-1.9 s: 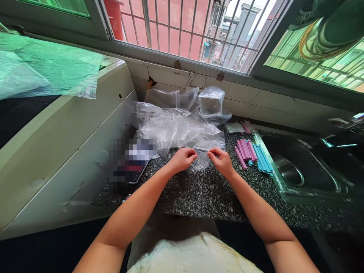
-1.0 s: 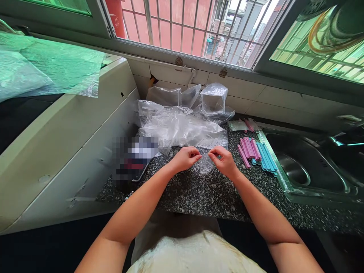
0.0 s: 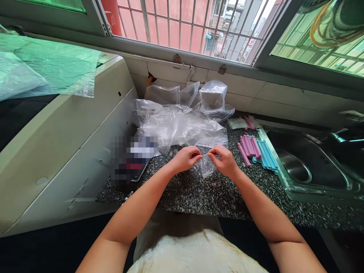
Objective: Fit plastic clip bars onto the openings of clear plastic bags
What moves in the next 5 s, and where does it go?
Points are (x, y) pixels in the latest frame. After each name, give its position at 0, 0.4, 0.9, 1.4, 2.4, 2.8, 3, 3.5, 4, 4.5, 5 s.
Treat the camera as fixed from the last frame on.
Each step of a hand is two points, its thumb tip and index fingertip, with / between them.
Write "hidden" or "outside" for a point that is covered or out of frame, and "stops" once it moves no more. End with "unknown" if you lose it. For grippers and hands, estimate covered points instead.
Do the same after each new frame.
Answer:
small clear plastic bag: (205, 165) (207, 165) (206, 162) (205, 160) (202, 154) (202, 153) (202, 152) (201, 151) (200, 151) (205, 152) (203, 153)
left hand: (201, 157)/(198, 160) (201, 158)/(199, 162) (200, 156)/(198, 160) (200, 155)/(198, 159) (197, 147)/(196, 151) (195, 145)/(194, 149) (194, 144)/(193, 148) (194, 142)/(191, 147) (195, 142)/(191, 147) (197, 149)/(196, 151) (196, 146)/(194, 149)
right hand: (208, 153)/(210, 158) (208, 153)/(211, 158) (208, 152)/(209, 156) (209, 153)/(210, 158) (210, 151)/(211, 153) (213, 150)/(213, 154) (214, 149)/(215, 153) (210, 152)/(210, 154) (210, 153)/(211, 157) (215, 149)/(217, 153) (211, 151)/(213, 152)

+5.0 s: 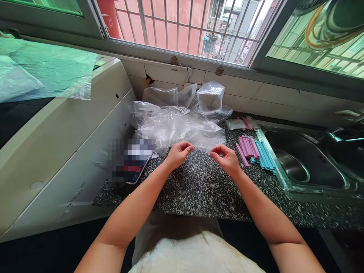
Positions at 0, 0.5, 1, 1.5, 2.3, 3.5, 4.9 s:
small clear plastic bag: (201, 155) (201, 155) (202, 156) (205, 153) (203, 155) (203, 161) (202, 163)
left hand: (194, 147)/(192, 150) (194, 148)/(193, 150) (193, 149)/(193, 152) (197, 154)/(195, 157) (195, 149)/(193, 151) (199, 156)/(198, 160) (200, 157)/(198, 160)
right hand: (209, 152)/(211, 153) (209, 154)/(210, 157) (211, 153)/(212, 156) (214, 150)/(215, 151) (212, 151)/(214, 155) (209, 155)/(211, 159) (207, 156)/(209, 160)

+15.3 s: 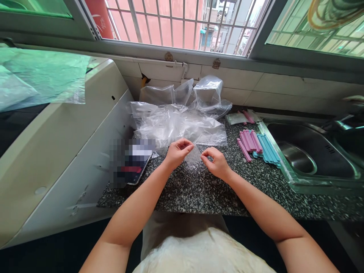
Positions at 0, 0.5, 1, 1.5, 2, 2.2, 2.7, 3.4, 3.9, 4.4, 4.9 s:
small clear plastic bag: (194, 155) (194, 155) (193, 154) (194, 155) (195, 156) (195, 157) (197, 159) (199, 156) (200, 159) (201, 158) (201, 155)
left hand: (196, 146)/(192, 148) (195, 146)/(192, 148) (194, 145)/(191, 146) (195, 146)/(192, 148) (198, 149)/(195, 150) (198, 148)/(195, 151) (201, 152)/(198, 154) (199, 149)/(195, 151) (199, 152)/(197, 155) (199, 152)/(197, 155) (197, 150)/(195, 152)
right hand: (202, 156)/(202, 160) (201, 156)/(202, 160) (202, 156)/(202, 161) (202, 158)/(202, 161) (202, 157)/(203, 162) (202, 157)/(203, 162) (203, 156)/(203, 160) (206, 153)/(206, 158) (206, 153)/(207, 156) (207, 152)/(207, 156) (210, 150)/(210, 155)

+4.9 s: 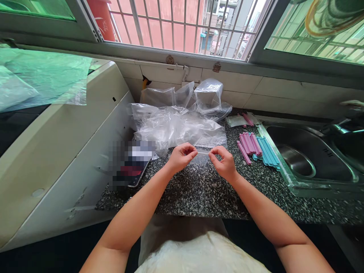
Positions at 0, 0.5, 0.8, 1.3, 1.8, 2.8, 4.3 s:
pink plastic clip bar: (244, 152) (244, 152) (244, 152) (244, 152) (244, 152) (243, 151) (201, 152)
right hand: (210, 153)/(210, 157) (208, 155)/(208, 159) (212, 152)/(212, 157) (213, 151)/(213, 155) (211, 152)/(211, 156) (243, 156)/(247, 156) (207, 157)/(208, 159)

